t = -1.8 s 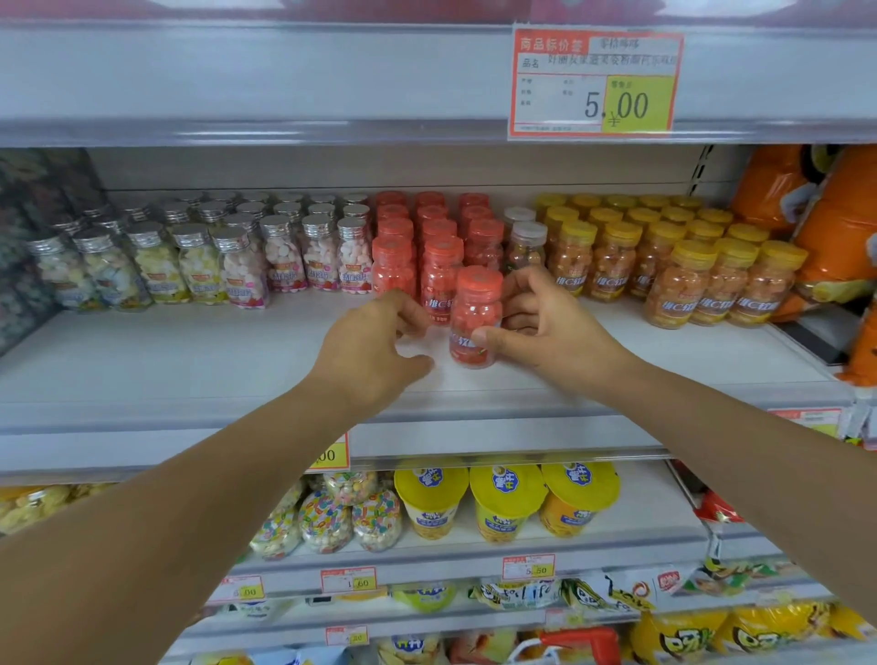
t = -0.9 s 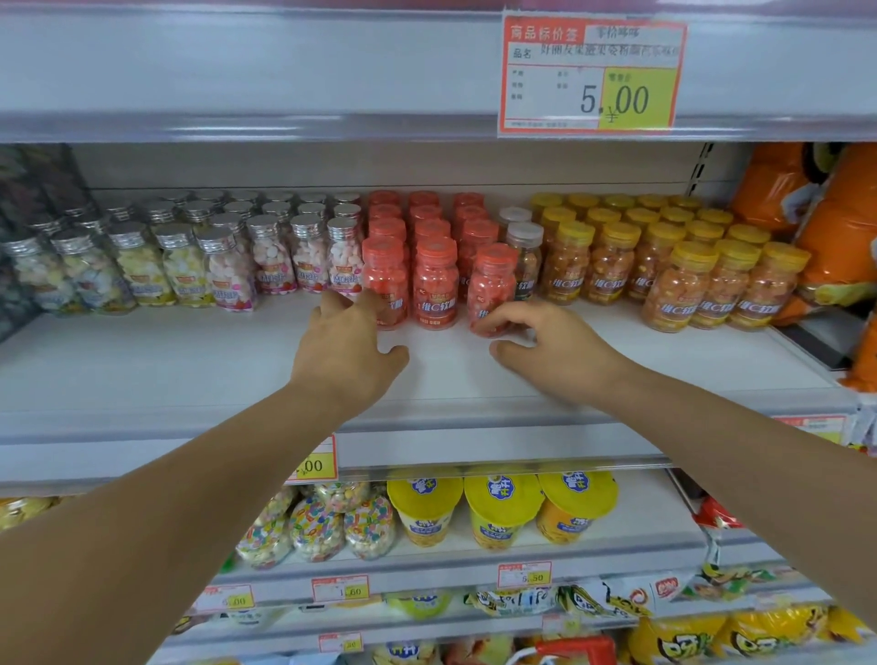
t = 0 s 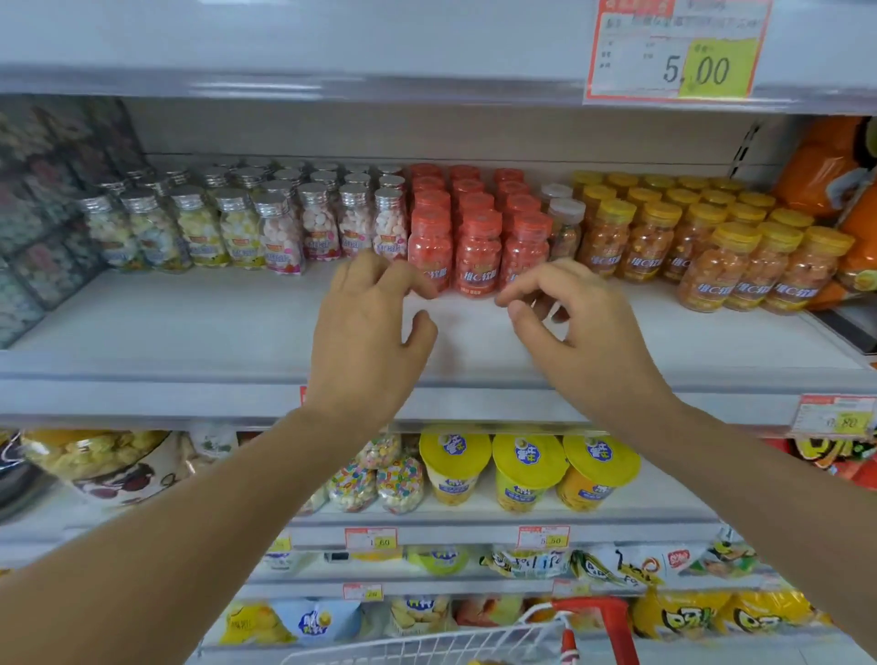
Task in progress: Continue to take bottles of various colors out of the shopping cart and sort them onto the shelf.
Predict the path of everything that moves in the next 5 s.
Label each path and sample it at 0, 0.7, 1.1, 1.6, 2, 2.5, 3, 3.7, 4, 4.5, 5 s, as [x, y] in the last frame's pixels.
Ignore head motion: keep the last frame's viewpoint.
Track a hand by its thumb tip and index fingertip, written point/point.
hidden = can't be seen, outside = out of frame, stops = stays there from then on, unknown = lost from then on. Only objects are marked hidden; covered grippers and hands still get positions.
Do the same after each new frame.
red candy bottle with red cap: hidden outside outside outside outside outside outside [300, 571] [390, 392] [476, 278] [410, 285]
red candy bottle with red cap: hidden outside outside outside outside outside outside [351, 583] [497, 411] [603, 283] [530, 289]
left hand: [418, 307]/[427, 286] outside outside outside outside outside outside [292, 626]/[310, 577] [418, 447]/[404, 402] [502, 321]/[475, 277] [443, 319]/[417, 287]
right hand: [515, 304]/[500, 302] outside outside outside outside outside outside [361, 569]/[375, 521] [514, 396]/[526, 344] [611, 263]/[620, 225] [515, 315]/[535, 258]

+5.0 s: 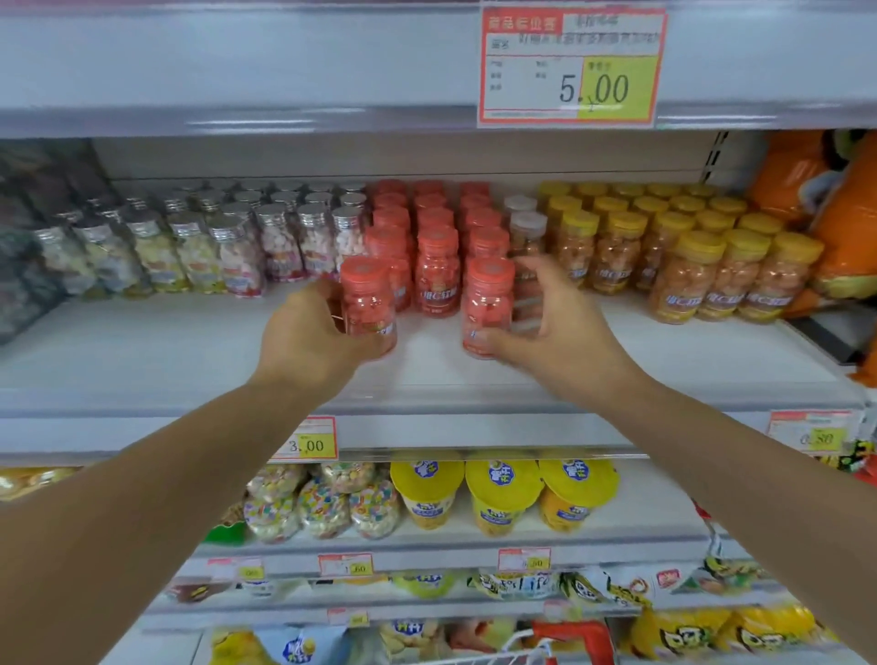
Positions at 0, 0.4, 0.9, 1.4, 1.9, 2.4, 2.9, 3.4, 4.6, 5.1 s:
red candy bottle with red cap: [367, 306] [365, 299] [367, 297] [382, 297] [389, 295] stops
red candy bottle with red cap: [486, 307] [448, 299] [442, 297] stops
clear silver-capped bottle of pink candies: outside outside outside outside outside outside outside outside outside [154, 656]
left hand: [399, 341]/[373, 308] [401, 337]/[372, 337] [391, 331]/[344, 329] [390, 324]/[354, 319] [345, 343]/[329, 322] [213, 664]/[219, 653] outside outside outside outside/[60, 650]
right hand: [470, 335]/[490, 276] [426, 340]/[465, 289] [449, 347]/[433, 342] [442, 347]/[421, 341] [434, 339]/[422, 333] [265, 623]/[263, 622] outside outside outside [150, 646]/[142, 604]

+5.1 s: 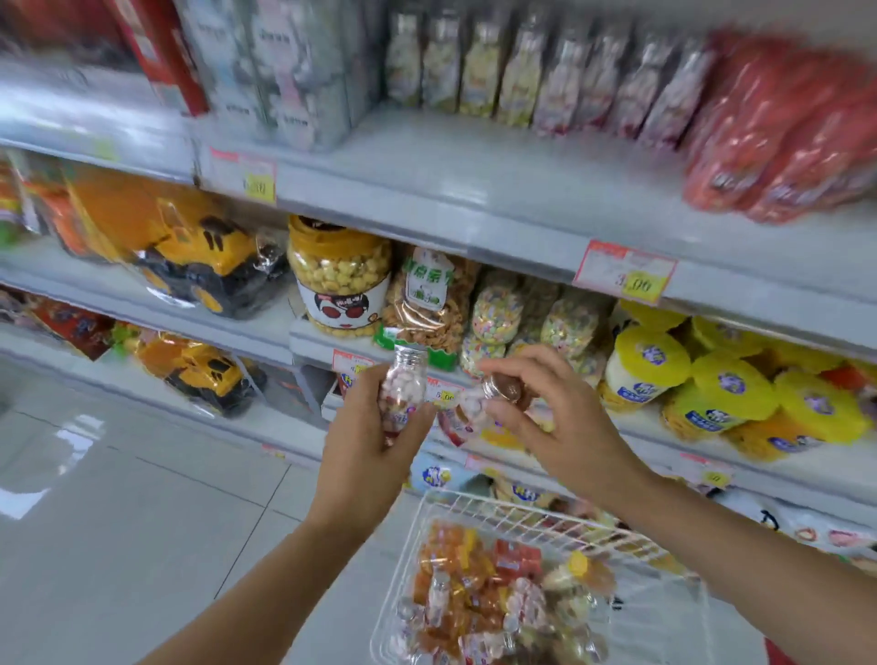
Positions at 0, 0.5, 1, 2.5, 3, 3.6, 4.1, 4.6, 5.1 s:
clear silver-capped bottle of pink candies: [401, 392] [504, 94] [503, 108] [611, 152] [630, 131] [644, 116] stops
clear silver-capped bottle of pink candies: [476, 409] [639, 112] [605, 126] [619, 85] [608, 102] [599, 105] stops
left hand: [431, 403]/[412, 379] [546, 113]/[503, 79] [537, 137]/[492, 95] [593, 180]/[600, 144] [568, 152]/[588, 130] [575, 164]/[591, 119] [553, 152]/[557, 154] [550, 154]/[559, 145] [549, 154]/[560, 143]
right hand: [487, 398]/[475, 368] [682, 75]/[678, 19] [623, 106]/[613, 55] [659, 180]/[632, 170] [619, 174]/[606, 155] [599, 171]/[610, 149] [610, 171]/[618, 160] [582, 155]/[584, 118] [594, 164]/[618, 145]

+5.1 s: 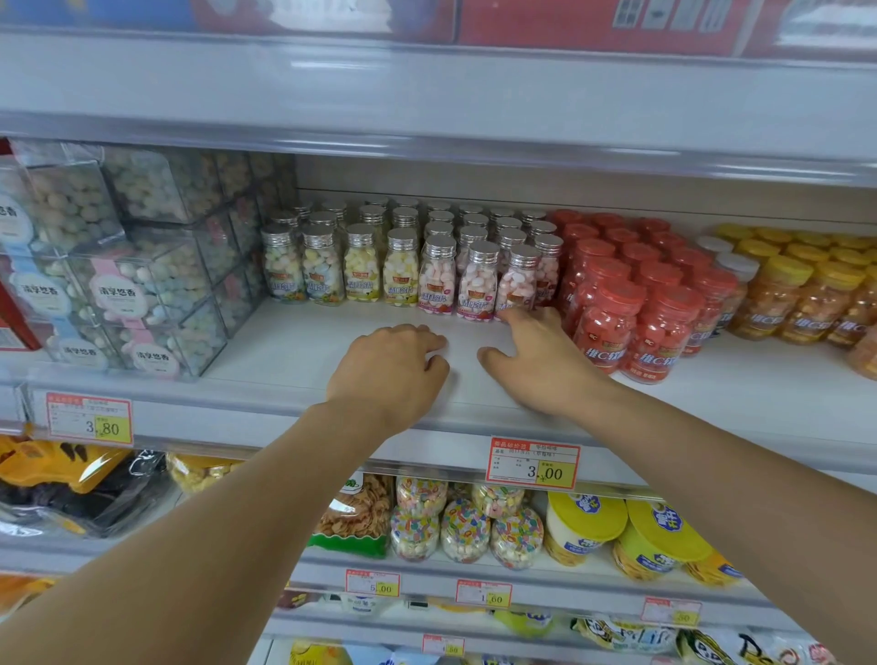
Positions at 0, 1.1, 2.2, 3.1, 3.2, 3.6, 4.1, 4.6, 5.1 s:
clear silver-capped bottle of pink candies: hidden outside outside outside outside outside outside [502, 343] [492, 340]
clear silver-capped bottle of pink candies: hidden outside hidden outside outside outside [524, 528] [556, 354] [549, 346]
left hand: [437, 346]/[447, 326] outside/[384, 661] outside outside outside outside [408, 528]/[377, 484] [490, 350]/[455, 328] [482, 361]/[441, 343]
right hand: [481, 346]/[500, 319] [438, 604]/[420, 612] outside outside outside outside [554, 460]/[535, 420] [575, 330]/[552, 302] [589, 372]/[571, 339]

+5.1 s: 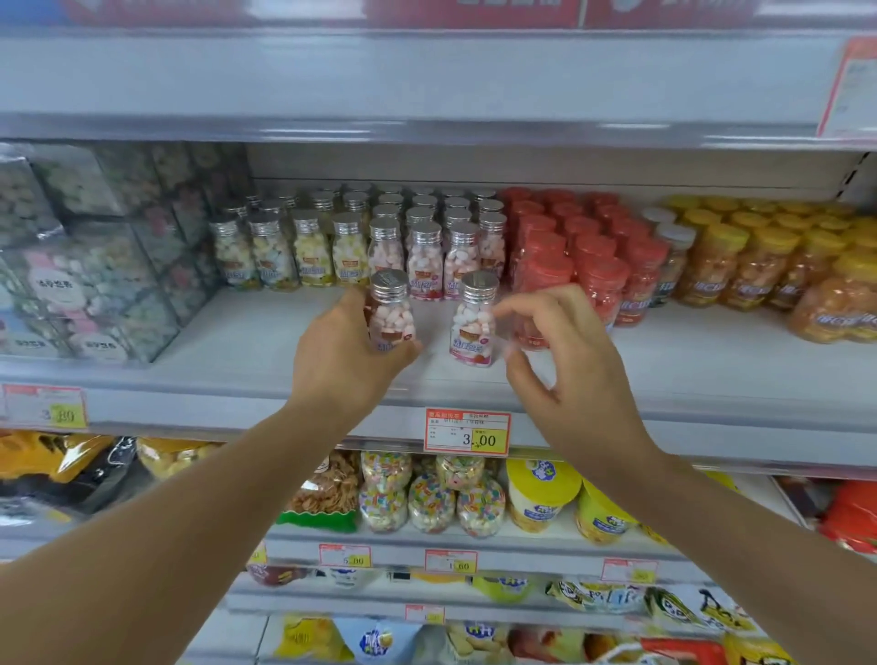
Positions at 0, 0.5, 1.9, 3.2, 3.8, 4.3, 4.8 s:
clear silver-capped bottle of pink candies: [391, 311] [393, 311] [386, 299] [379, 276] [379, 271] stops
clear silver-capped bottle of pink candies: [474, 318] [494, 296] [493, 271] [498, 265] stops
left hand: [421, 337]/[380, 321] [419, 341]/[387, 317] [402, 327]/[381, 299] [335, 335]/[340, 334] [334, 332]/[339, 337] [291, 450]/[309, 412] outside
right hand: [513, 342]/[495, 311] [465, 341]/[470, 320] [441, 327]/[468, 313] [371, 326]/[362, 304] [371, 331]/[366, 300] [359, 385]/[333, 389] outside

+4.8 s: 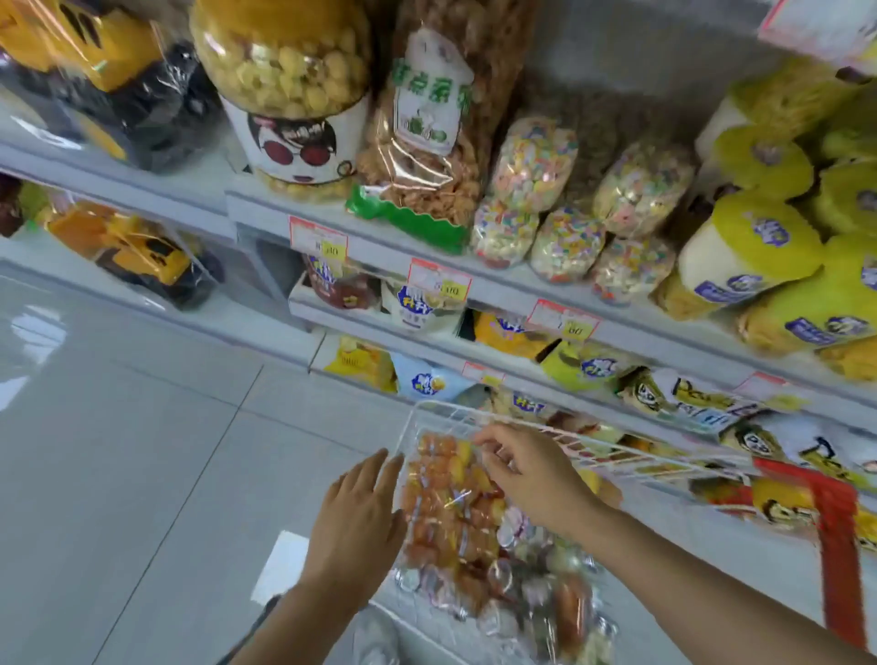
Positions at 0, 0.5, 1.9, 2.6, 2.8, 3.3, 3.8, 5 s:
clear silver-capped bottle of pink candies: hidden [524, 521] [383, 544] [614, 237] outside outside outside outside
clear silver-capped bottle of pink candies: [432, 585] [432, 585] [440, 582] [784, 250] hidden outside outside outside
left hand: [405, 527]/[402, 477] [408, 533]/[377, 474] [379, 552]/[370, 551] [592, 302]/[634, 254] outside outside outside outside
right hand: [482, 448]/[469, 436] [523, 543]/[523, 491] [446, 593]/[464, 591] [792, 253]/[803, 150] unknown

